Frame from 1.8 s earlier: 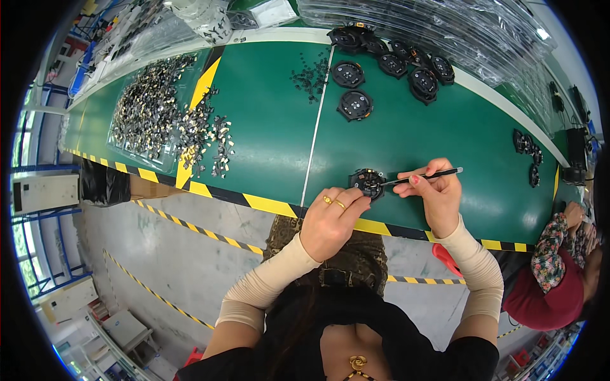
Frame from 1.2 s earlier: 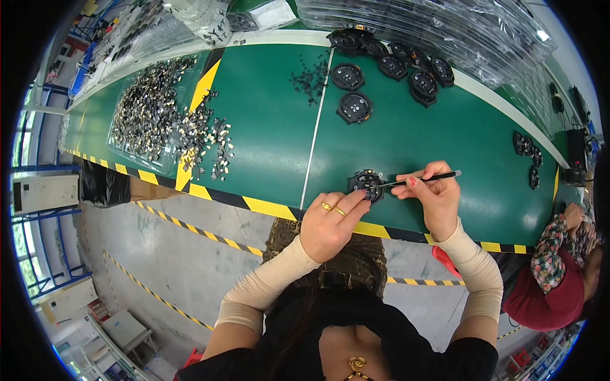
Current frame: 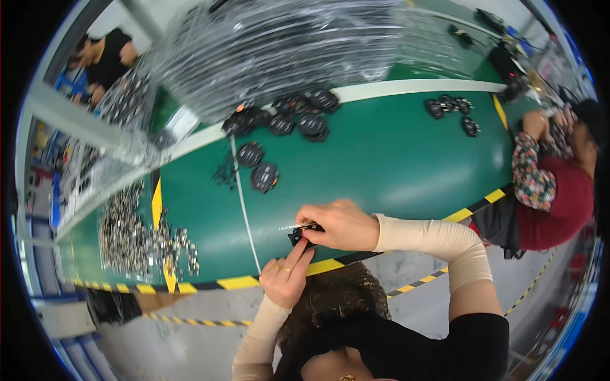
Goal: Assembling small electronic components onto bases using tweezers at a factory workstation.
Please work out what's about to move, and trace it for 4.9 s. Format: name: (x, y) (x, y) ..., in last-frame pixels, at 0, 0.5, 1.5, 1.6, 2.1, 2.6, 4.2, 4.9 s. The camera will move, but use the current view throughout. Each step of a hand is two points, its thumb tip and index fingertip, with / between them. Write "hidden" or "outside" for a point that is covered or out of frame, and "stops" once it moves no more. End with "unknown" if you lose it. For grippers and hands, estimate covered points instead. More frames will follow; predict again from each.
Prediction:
black metal tweezers: (303, 226) (501, 104) (326, 171) (312, 152) (279, 168) (250, 184) (459, 165) (436, 173)
black watch case with fitted components: (305, 235) (490, 114) hidden hidden hidden hidden hidden hidden
left hand: (299, 260)/(308, 250) (299, 256)/(306, 252) (167, 89)/(179, 95) (157, 92)/(170, 95) (147, 96)/(154, 97) (148, 92)/(158, 96) outside unknown
right hand: (310, 230)/(306, 219) (490, 109)/(494, 109) (292, 68)/(252, 32) (265, 77)/(223, 53) (194, 119)/(172, 100) (201, 123)/(180, 111) (388, 29)/outside (349, 19)/outside

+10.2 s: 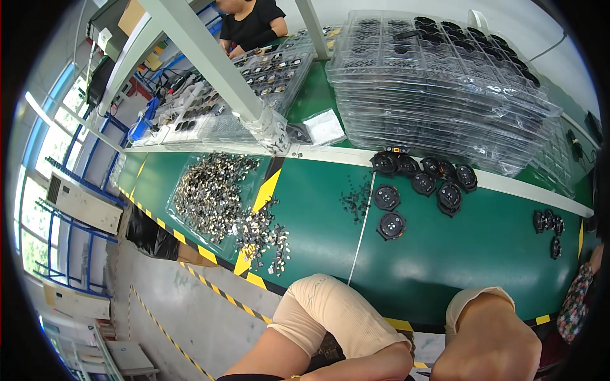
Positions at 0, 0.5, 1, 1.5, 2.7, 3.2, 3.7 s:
left hand: outside outside outside/(280, 380) outside outside outside outside

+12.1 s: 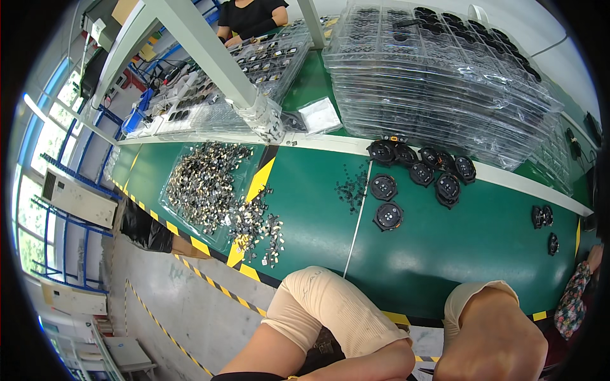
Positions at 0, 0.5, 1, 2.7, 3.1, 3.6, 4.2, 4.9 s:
black metal tweezers: hidden hidden (447, 374) (445, 379) outside outside stops
round black watch case: (421, 172) (421, 172) (421, 172) (421, 172) (421, 172) (421, 172) (435, 192) (458, 208)
round black watch case: (448, 187) (448, 187) (448, 187) (448, 187) (448, 187) (448, 187) (457, 189) (478, 191)
round black watch case: (381, 151) (381, 151) (381, 151) (381, 151) (382, 148) (383, 146) (418, 169) (418, 169)

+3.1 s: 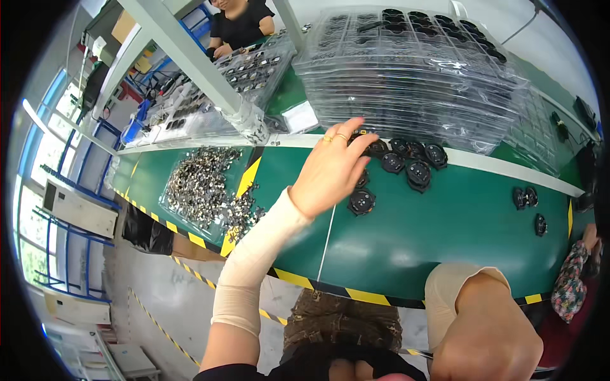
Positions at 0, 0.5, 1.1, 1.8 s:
black metal tweezers: (426, 355) (456, 363) stops
round black watch case: (393, 163) (393, 163) (407, 178) (431, 191)
round black watch case: (418, 172) (418, 172) (428, 173) (450, 174)
round black watch case: (349, 138) (357, 139) (387, 156) (387, 156)
left hand: (366, 162)/(378, 133) (365, 154)/(367, 141) (409, 214)/(424, 182) (395, 266)/(391, 254)

